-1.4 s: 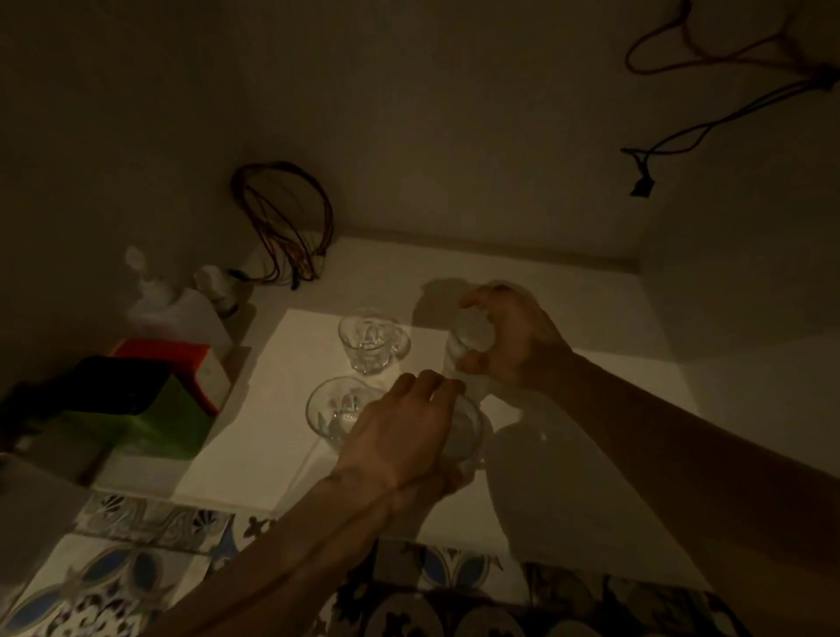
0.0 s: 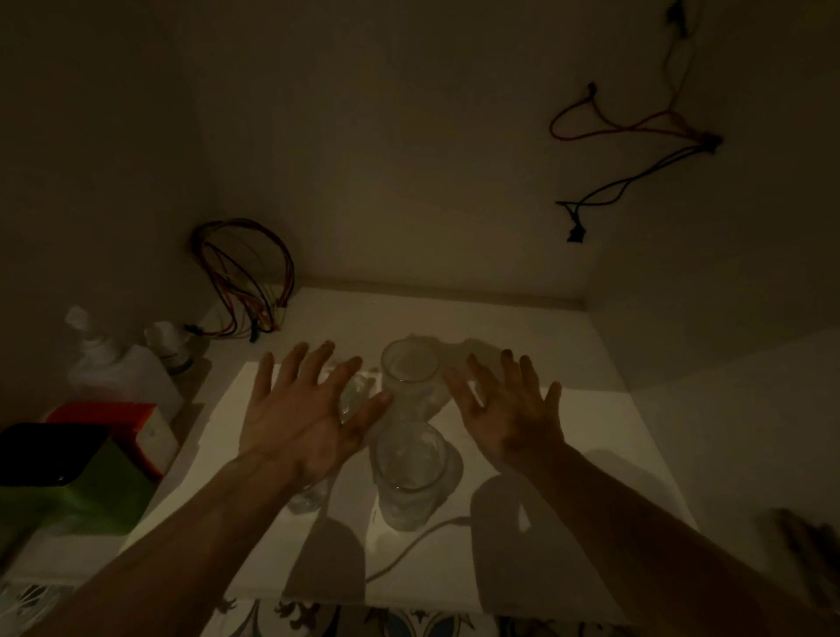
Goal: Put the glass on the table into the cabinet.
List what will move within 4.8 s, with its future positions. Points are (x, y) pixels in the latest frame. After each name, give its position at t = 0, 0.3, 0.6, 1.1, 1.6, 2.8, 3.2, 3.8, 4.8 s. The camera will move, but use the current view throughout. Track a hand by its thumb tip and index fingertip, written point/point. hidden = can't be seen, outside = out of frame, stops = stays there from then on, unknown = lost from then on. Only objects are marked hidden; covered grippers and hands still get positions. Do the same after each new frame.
left hand: (385, 393)/(362, 350) (401, 391)/(370, 328) (401, 387)/(365, 322) (446, 514)/(384, 388) unknown
right hand: (459, 387)/(466, 355) (442, 382)/(472, 337) (446, 388)/(481, 334) (510, 486)/(546, 395) unknown

